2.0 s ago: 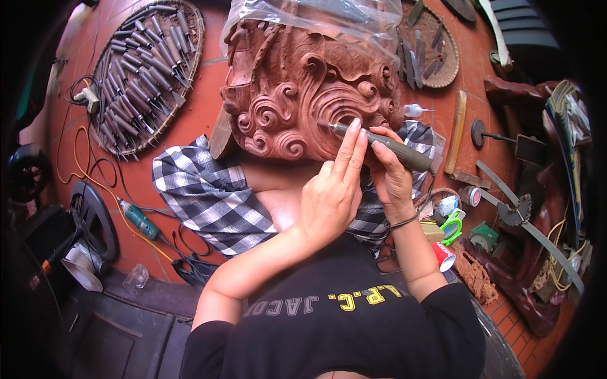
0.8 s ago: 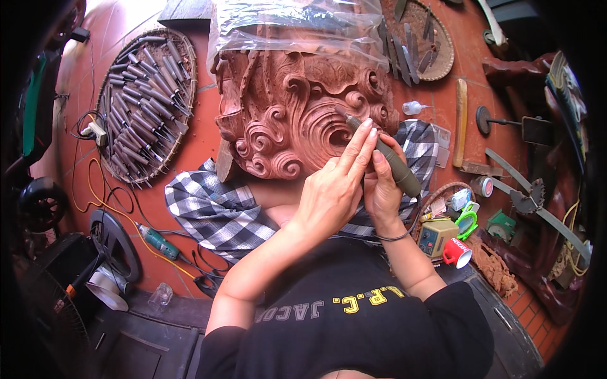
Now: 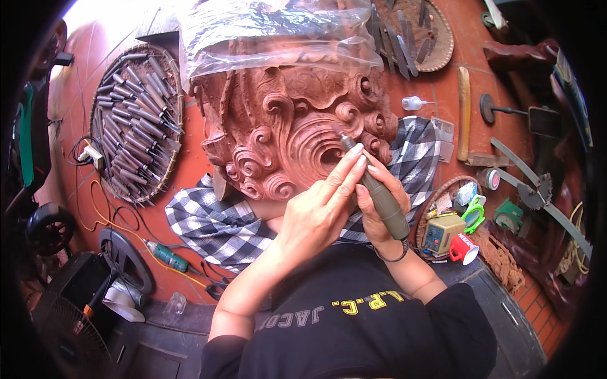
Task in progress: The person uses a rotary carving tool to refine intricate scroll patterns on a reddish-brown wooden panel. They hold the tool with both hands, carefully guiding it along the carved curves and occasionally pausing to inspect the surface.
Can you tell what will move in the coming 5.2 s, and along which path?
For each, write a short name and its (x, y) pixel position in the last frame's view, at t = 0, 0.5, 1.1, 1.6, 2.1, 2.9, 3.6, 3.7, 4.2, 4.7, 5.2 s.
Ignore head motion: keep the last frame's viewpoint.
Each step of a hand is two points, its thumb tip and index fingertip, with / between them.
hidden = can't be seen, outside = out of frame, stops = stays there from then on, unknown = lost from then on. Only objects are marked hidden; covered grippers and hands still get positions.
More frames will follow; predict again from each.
olive-green rotary carving tool: (376, 189) (338, 203) (343, 196) (340, 189) (345, 191) (407, 176) (423, 113) (423, 115) (421, 140) (412, 146) (420, 125)
left hand: (342, 202)/(362, 158) (319, 207)/(326, 179) (321, 193)/(333, 169) (314, 184)/(329, 159) (320, 184)/(335, 158) (370, 199)/(395, 159) (392, 158)/(402, 103) (392, 158)/(401, 104) (385, 178)/(403, 126) (381, 184)/(399, 133) (385, 166)/(402, 113)
right hand: (353, 187)/(367, 167) (319, 207)/(323, 190) (332, 194)/(325, 183) (330, 184)/(323, 170) (331, 186)/(331, 168) (397, 182)/(397, 155) (422, 114)/(403, 97) (421, 115)/(403, 98) (417, 141)/(405, 121) (413, 148)/(399, 128) (418, 127)/(402, 109)

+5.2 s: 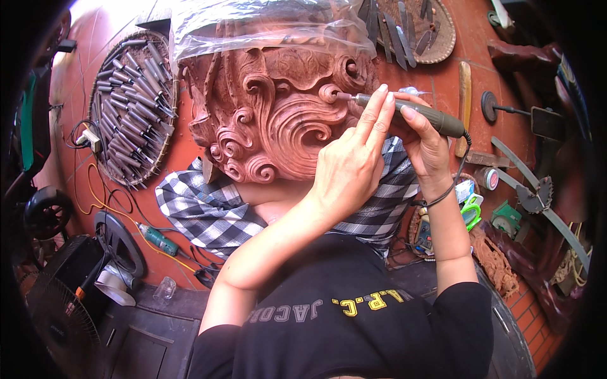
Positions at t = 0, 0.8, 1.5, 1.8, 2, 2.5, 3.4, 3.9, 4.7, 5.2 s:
olive-green rotary carving tool: (410, 111) (410, 137) (392, 169) (376, 184) (369, 180) (341, 186) (334, 184) (323, 188) (329, 183) (316, 185)
left hand: (372, 152)/(390, 96) (369, 168)/(390, 117) (351, 184)/(377, 140) (351, 178)/(375, 139) (348, 177)/(371, 139) (321, 187)/(342, 146) (311, 183)/(333, 146) (308, 191)/(315, 152) (308, 187)/(327, 149) (292, 197)/(307, 151)
right hand: (408, 113)/(392, 95) (407, 134)/(395, 115) (374, 169)/(385, 143) (356, 171)/(371, 157) (352, 171)/(363, 157) (325, 180)/(334, 164) (322, 176)/(324, 163) (320, 187)/(309, 174) (320, 180)/(317, 168) (316, 186)/(301, 174)

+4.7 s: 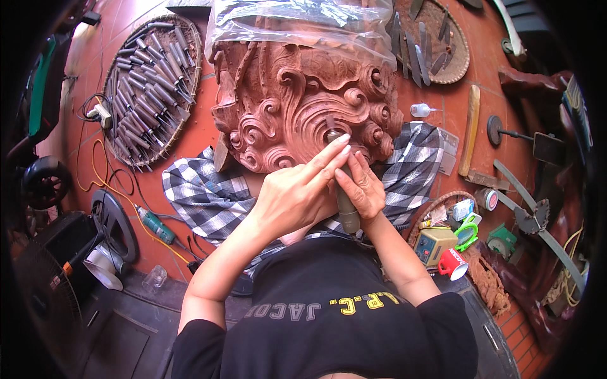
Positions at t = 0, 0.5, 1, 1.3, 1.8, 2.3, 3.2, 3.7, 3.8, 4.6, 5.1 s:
olive-green rotary carving tool: (342, 183) (330, 184) (352, 181) (338, 179) (349, 176) (373, 181) (379, 125) (411, 171) (409, 173) (306, 212) (295, 196)
left hand: (322, 185)/(345, 150) (304, 194)/(326, 149) (329, 184)/(356, 143) (313, 184)/(338, 142) (322, 191)/(342, 143) (336, 206)/(347, 158) (360, 176)/(346, 119) (373, 213)/(387, 169) (373, 213)/(388, 171) (305, 198)/(308, 187) (299, 179)/(291, 155)
right hand: (333, 181)/(333, 168) (328, 186)/(317, 171) (338, 174)/(341, 162) (331, 177)/(325, 163) (346, 175)/(335, 165) (359, 201)/(364, 170) (385, 119)/(372, 109) (420, 168)/(407, 150) (419, 172)/(407, 155) (317, 228)/(317, 210) (307, 182)/(282, 191)

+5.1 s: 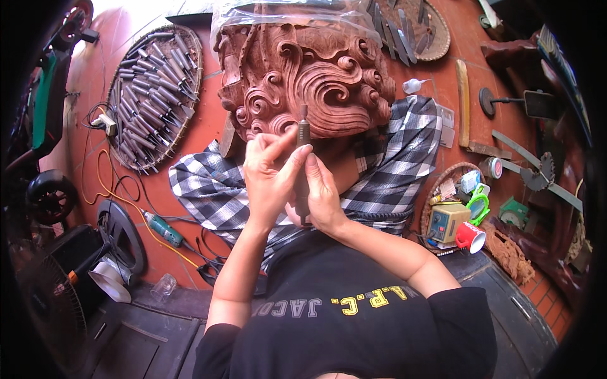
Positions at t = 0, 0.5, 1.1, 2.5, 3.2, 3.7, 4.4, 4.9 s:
olive-green rotary carving tool: (303, 169) (299, 159) (321, 180) (314, 183) (325, 185) (373, 136) (367, 114) (367, 120)
left hand: (305, 151)/(295, 128) (301, 139)/(304, 114) (326, 163)/(331, 141) (317, 164)/(318, 139) (311, 177)/(330, 144) (335, 165)/(354, 130) (347, 148)/(352, 105) (344, 152)/(348, 111)
right hand: (313, 152)/(289, 166) (303, 143)/(288, 141) (330, 164)/(311, 161) (319, 167)/(308, 162) (330, 174)/(312, 175) (364, 146)/(358, 112) (364, 124)/(355, 95) (360, 129)/(352, 101)

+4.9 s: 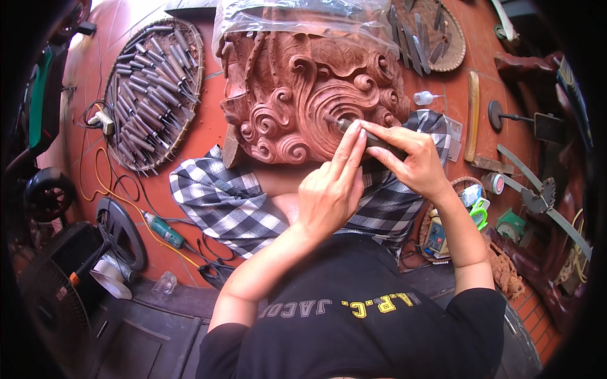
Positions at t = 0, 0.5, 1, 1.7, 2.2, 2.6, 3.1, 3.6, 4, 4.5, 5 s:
olive-green rotary carving tool: (379, 142) (380, 136) (380, 139) (379, 151) (381, 130) (375, 143) (367, 149) (371, 138) (371, 143) (376, 150) (376, 146)
left hand: (353, 172)/(361, 132) (357, 169)/(364, 124) (356, 173)/(363, 128) (358, 186)/(360, 143) (363, 166)/(363, 116) (353, 175)/(354, 131) (350, 175)/(351, 130) (356, 164)/(360, 114) (354, 165)/(361, 117) (356, 165)/(369, 120) (356, 162)/(371, 115)
right hand: (371, 152)/(365, 121) (375, 145)/(370, 115) (373, 152)/(367, 119) (373, 161)/(362, 130) (376, 138)/(368, 107) (366, 153)/(357, 122) (360, 158)/(355, 127) (366, 145)/(363, 112) (363, 151)/(363, 117) (369, 153)/(372, 120) (370, 148)/(375, 116)

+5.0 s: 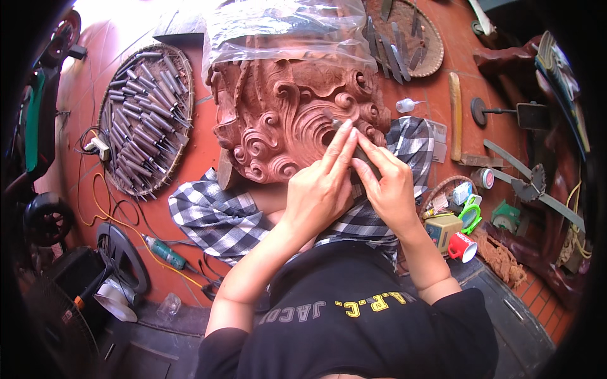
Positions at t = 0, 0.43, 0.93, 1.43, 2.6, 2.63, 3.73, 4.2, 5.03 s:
olive-green rotary carving tool: (360, 158) (355, 161) (365, 147) (366, 145) (373, 148) (372, 151) (359, 162) (360, 164) (354, 166)
left hand: (343, 175)/(354, 130) (335, 181)/(344, 138) (344, 185)/(345, 138) (346, 190)/(342, 144) (348, 185)/(353, 136) (347, 187)/(352, 138) (336, 187)/(345, 140) stops
right hand: (355, 161)/(357, 131) (349, 166)/(348, 136) (360, 159)/(350, 132) (366, 157)/(345, 135) (369, 160)/(362, 135) (368, 162)/(360, 136) (351, 170)/(351, 141) (352, 170)/(354, 142) (347, 173)/(351, 144)

